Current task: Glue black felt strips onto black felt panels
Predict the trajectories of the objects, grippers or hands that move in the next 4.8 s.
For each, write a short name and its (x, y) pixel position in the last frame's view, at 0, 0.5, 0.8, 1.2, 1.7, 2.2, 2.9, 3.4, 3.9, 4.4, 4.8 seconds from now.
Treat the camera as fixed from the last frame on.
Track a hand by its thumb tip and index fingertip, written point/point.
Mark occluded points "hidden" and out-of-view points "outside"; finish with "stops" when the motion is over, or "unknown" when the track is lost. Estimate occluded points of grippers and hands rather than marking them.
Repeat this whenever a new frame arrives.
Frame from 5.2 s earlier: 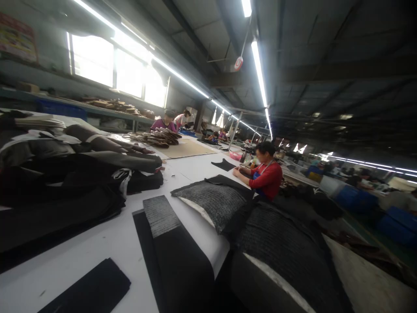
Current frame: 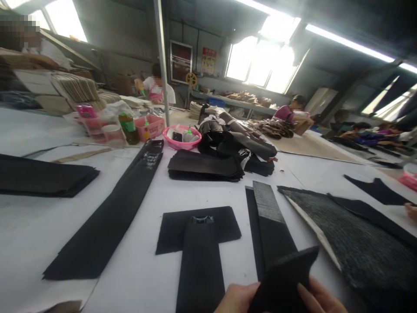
long black felt strip: hidden (255, 262) (206, 263) (203, 257) (203, 254) (201, 251) stops

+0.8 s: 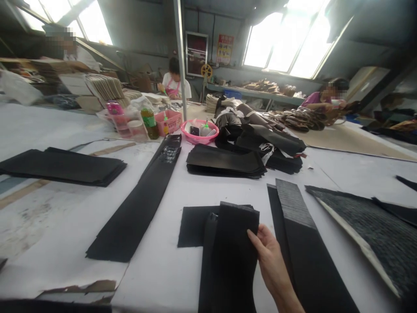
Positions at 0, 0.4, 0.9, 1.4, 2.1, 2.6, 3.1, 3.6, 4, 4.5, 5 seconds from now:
long black felt strip: (231, 265) (226, 258) (226, 254) (223, 250) stops
right hand: (252, 230)/(251, 228) (243, 232)/(243, 232) (238, 228)/(237, 231) (236, 226)/(236, 234) (236, 226)/(237, 233) (236, 224)/(237, 232) stops

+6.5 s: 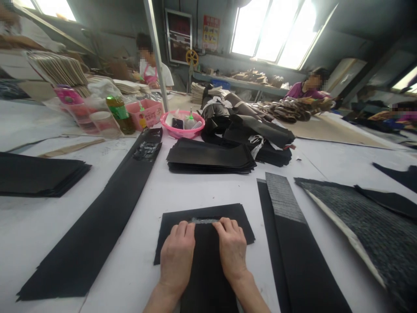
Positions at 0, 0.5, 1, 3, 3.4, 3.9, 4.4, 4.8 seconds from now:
long black felt strip: (207, 271) (208, 273) (210, 273) (212, 262) (209, 287) (208, 281) stops
left hand: (190, 233)/(194, 226) (195, 236)/(203, 225) (191, 237)/(202, 226) (196, 235)/(208, 227) (196, 228)/(200, 229) (195, 227)/(203, 217) (199, 226)/(202, 225) (199, 225)/(203, 223)
right hand: (220, 228)/(215, 226) (218, 232)/(213, 226) (220, 232)/(215, 228) (214, 237)/(215, 234) (213, 225)/(210, 218) (212, 223)/(210, 218) (211, 224)/(208, 221) (210, 222)/(209, 223)

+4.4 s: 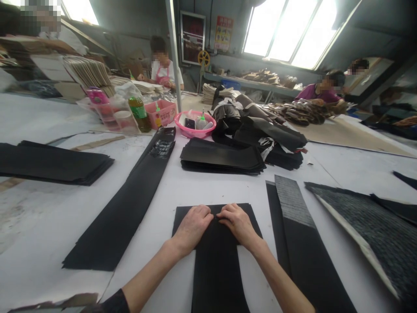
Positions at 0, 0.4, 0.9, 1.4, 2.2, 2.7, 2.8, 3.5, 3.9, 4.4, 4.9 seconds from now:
left hand: (210, 221)/(213, 220) (210, 220)/(214, 218) (210, 223)/(216, 218) (211, 222)/(216, 217) (214, 224)/(223, 217) (212, 224)/(222, 217) (211, 223)/(221, 216) (203, 222)/(206, 221) (201, 221)/(204, 219) (195, 223)/(204, 216) (200, 221)/(204, 215)
right hand: (221, 220)/(218, 217) (220, 218)/(219, 219) (222, 220)/(218, 218) (225, 220)/(219, 218) (233, 221)/(226, 219) (236, 219)/(232, 216) (233, 219)/(228, 215) (221, 221)/(209, 215) stops

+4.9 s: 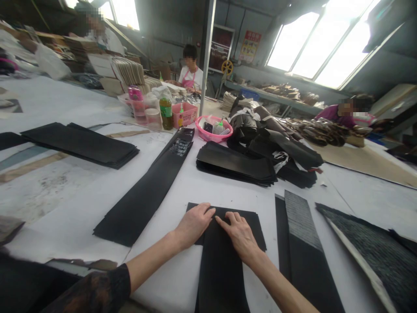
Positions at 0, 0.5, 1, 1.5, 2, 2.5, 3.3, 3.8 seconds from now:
long black felt strip: (222, 270) (221, 269) (221, 267) (219, 270) (218, 268) (233, 270) (240, 181) (238, 161)
left hand: (209, 220)/(214, 214) (212, 226)/(217, 217) (209, 225)/(211, 220) (210, 227)/(212, 219) (219, 220)/(216, 226) (223, 276)/(230, 253) (200, 170)/(197, 166) (181, 180)/(183, 173)
right hand: (229, 226)/(216, 216) (243, 229)/(232, 219) (244, 230)/(236, 221) (227, 222)/(228, 220) (229, 224)/(230, 229) (261, 227)/(256, 236) (306, 171)/(303, 172) (281, 165)/(280, 166)

